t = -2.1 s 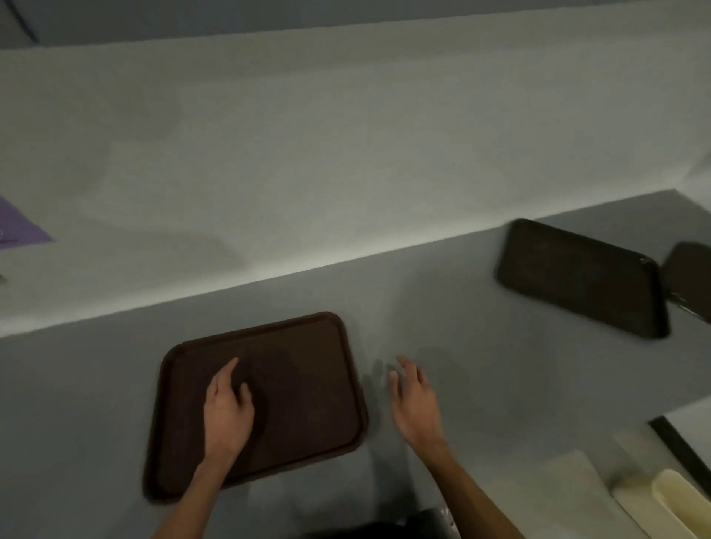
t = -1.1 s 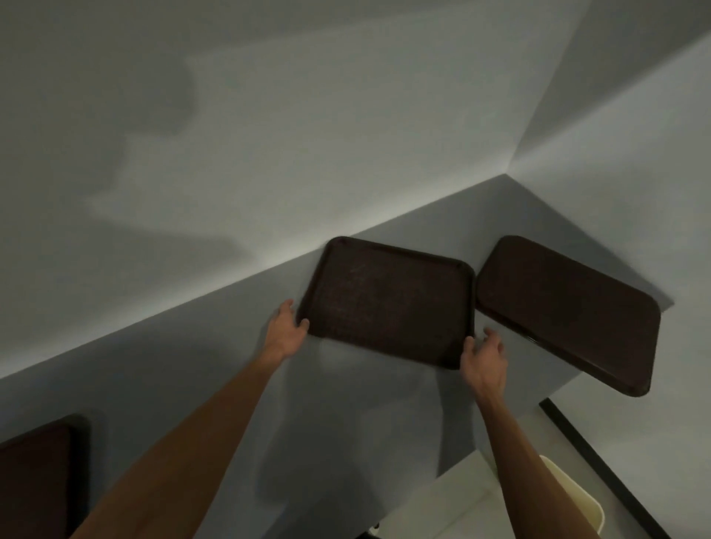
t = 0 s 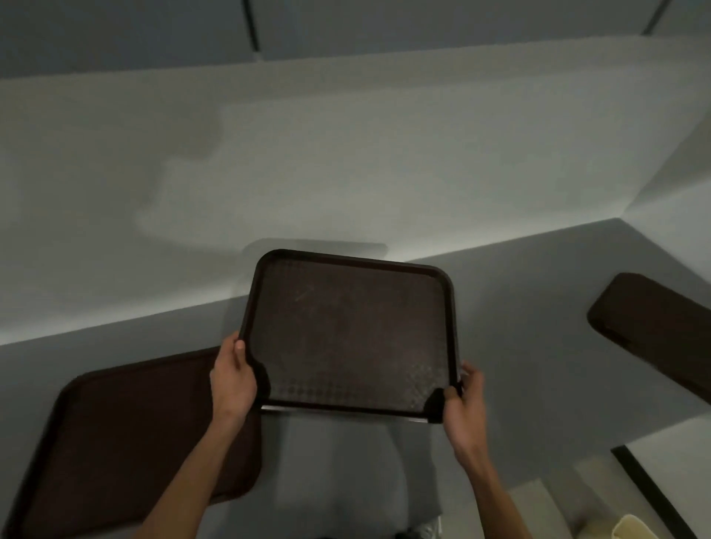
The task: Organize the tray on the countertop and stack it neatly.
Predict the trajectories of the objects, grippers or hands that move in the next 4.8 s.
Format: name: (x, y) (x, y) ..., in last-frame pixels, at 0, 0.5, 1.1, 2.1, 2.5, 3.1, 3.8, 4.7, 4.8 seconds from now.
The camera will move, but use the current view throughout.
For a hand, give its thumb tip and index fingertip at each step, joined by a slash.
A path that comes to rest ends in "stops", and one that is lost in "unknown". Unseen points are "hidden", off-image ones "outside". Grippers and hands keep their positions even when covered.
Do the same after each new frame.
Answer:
dark brown plastic tray: (351, 336) (164, 431) (141, 443) (185, 417) (175, 418) (174, 420) (177, 428) (389, 415) (389, 415)
left hand: (239, 345)/(243, 337) (34, 476)/(30, 466) (18, 498)/(21, 473) (96, 474)/(92, 447) (83, 477)/(84, 458) (85, 483)/(84, 455) (102, 481)/(84, 454) (500, 386)/(500, 381) (528, 378)/(527, 373)
right hand: (452, 389)/(458, 367) (279, 415)/(285, 408) (254, 423)/(269, 411) (293, 392)/(310, 370) (298, 389)/(304, 375) (298, 383)/(304, 372) (308, 415)/(319, 386) (682, 428)/(674, 419) outside

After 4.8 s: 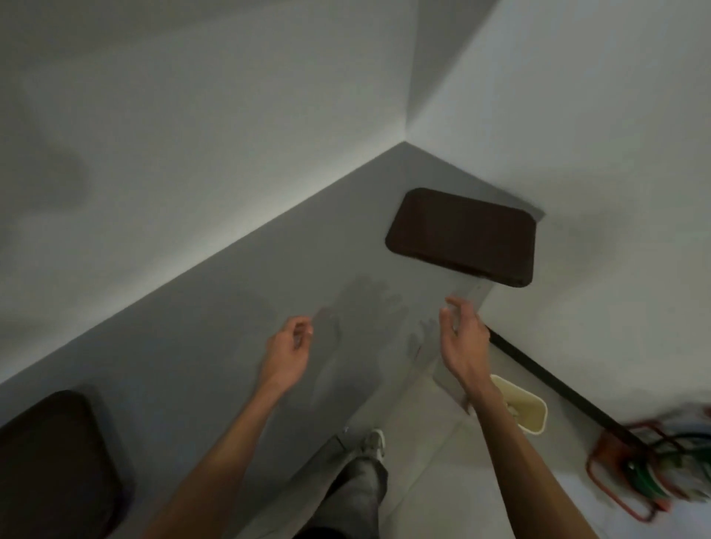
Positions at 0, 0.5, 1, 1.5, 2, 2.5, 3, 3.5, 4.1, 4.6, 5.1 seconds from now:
glossy brown plastic tray: (463, 236) (453, 257) (437, 277) (414, 246) (329, 304) (173, 418) (83, 494) (101, 486) (156, 459) (250, 386) (295, 358)
left hand: (309, 332)/(310, 327) (399, 245)/(394, 237) (414, 233)/(398, 225) (357, 204)/(371, 217) (215, 334)/(229, 318) outside outside outside outside outside/(34, 535) (233, 464)/(219, 438)
right hand: (446, 307)/(448, 301) (522, 265)/(531, 273) (539, 237)/(528, 255) (543, 185)/(533, 193) (409, 220)/(402, 229) (213, 354)/(199, 341) (92, 417)/(85, 405) (78, 435)/(81, 413) (132, 454)/(148, 419) (239, 469)/(263, 466) (341, 427)/(342, 424)

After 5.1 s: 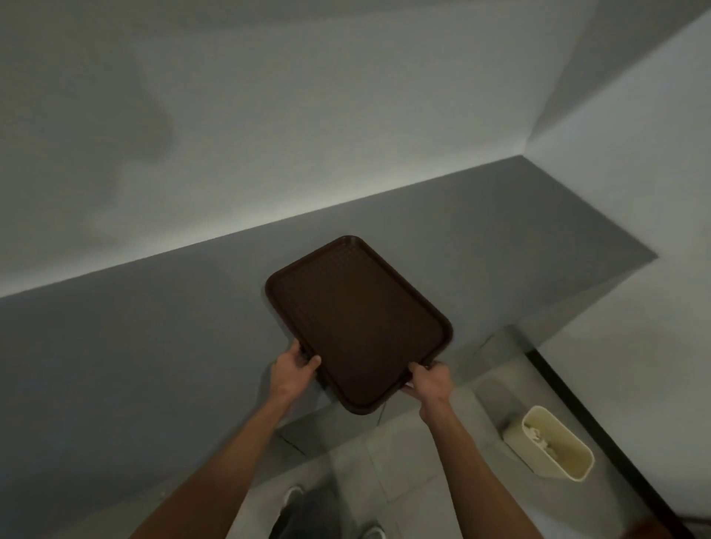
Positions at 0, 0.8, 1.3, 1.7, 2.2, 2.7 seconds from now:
glossy brown plastic tray: (358, 322) (511, 251) (572, 217) (574, 211) (569, 219) (576, 218)
left hand: (316, 364)/(309, 341) (467, 259)/(458, 252) (530, 224)/(524, 219) (534, 220)/(528, 217) (520, 230)/(508, 235) (529, 227)/(523, 231)
right hand: (410, 369)/(410, 368) (565, 300)/(578, 301) (618, 259)/(633, 260) (622, 248)/(632, 249) (623, 248)/(630, 258) (625, 251)/(630, 257)

